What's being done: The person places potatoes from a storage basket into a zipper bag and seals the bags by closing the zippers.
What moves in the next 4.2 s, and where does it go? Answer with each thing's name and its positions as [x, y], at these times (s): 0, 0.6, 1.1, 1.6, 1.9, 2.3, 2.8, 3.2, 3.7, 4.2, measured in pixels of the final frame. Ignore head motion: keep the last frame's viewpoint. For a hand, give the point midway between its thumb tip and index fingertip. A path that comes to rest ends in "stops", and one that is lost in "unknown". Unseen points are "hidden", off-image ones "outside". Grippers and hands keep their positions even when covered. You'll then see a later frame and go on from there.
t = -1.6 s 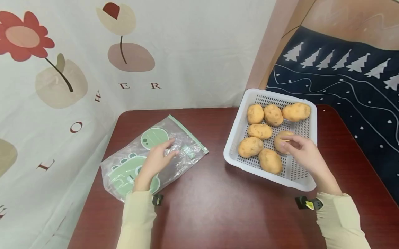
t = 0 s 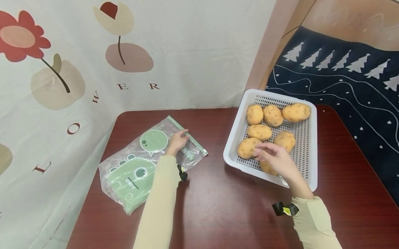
clear zipper bag with green dinosaur print: [151, 160] [150, 161] [150, 161] [151, 159] [152, 159] [155, 156] [160, 156] [168, 153] [179, 152] [185, 154]
left hand: [183, 133] [181, 137] [180, 139] [181, 139] [183, 140] [183, 141] [186, 142] [193, 144] [203, 147] [207, 148]
right hand: [252, 150] [252, 149] [252, 150] [253, 149] [254, 149] [254, 148] [246, 142] [230, 141] [216, 140] [217, 142]

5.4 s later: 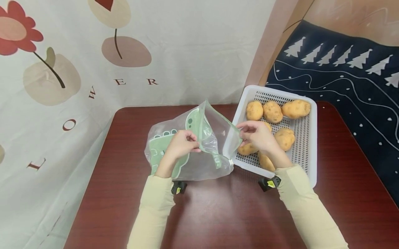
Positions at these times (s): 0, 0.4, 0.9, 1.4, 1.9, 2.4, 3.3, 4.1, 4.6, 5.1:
clear zipper bag with green dinosaur print: [193, 145] [197, 144] [201, 144] [202, 143] [204, 141] [208, 137] [204, 140] [194, 146] [186, 148] [184, 148]
left hand: [193, 144] [188, 141] [185, 143] [182, 141] [178, 142] [178, 143] [181, 141] [184, 138] [181, 139] [179, 139]
right hand: [233, 132] [238, 130] [243, 129] [244, 128] [248, 128] [254, 128] [248, 128] [238, 132] [239, 131] [245, 126]

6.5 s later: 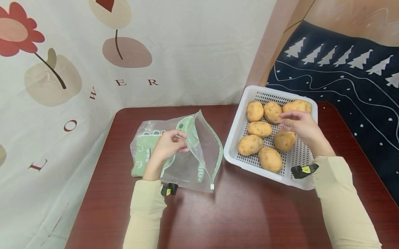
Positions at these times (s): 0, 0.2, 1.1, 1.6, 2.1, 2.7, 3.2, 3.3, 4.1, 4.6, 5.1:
plump yellow potato: [285, 140] [285, 140] [285, 140] [285, 140] [280, 139] [279, 140] [276, 141] [275, 141] [273, 142] stops
right hand: [275, 118] [278, 120] [284, 124] [284, 127] [284, 127] [283, 128] [280, 131] [280, 131] [276, 134] stops

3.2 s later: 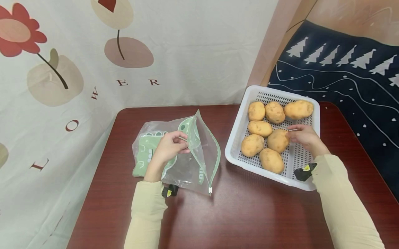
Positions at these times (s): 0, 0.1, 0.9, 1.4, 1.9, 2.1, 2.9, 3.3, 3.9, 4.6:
plump yellow potato: [278, 141] [277, 141] [275, 142] [275, 143] [275, 143] [275, 142] [280, 130] [278, 122] [262, 116] [236, 123]
right hand: [282, 131] [282, 131] [278, 134] [277, 135] [277, 135] [278, 134] [285, 122] [282, 115] [267, 108] [240, 115]

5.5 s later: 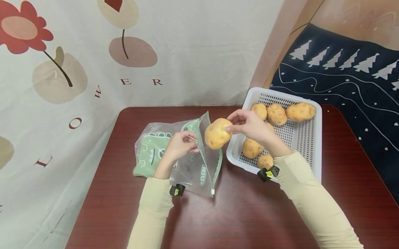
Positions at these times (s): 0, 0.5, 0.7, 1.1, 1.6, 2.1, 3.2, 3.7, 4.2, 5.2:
plump yellow potato: [218, 133] [217, 136] [216, 137] [215, 138] [215, 137] [213, 138] [195, 149] stops
right hand: [222, 125] [220, 129] [218, 129] [217, 131] [215, 131] [212, 132] [215, 133] [227, 127] [248, 123] [269, 125]

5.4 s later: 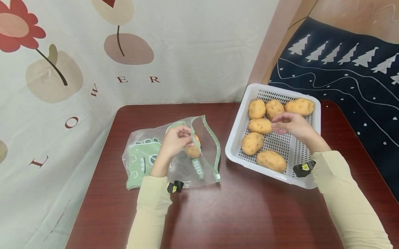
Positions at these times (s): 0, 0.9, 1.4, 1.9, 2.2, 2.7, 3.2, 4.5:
right hand: [269, 122] [268, 124] [268, 122] [267, 123] [266, 123] [264, 122] [261, 123] [257, 122]

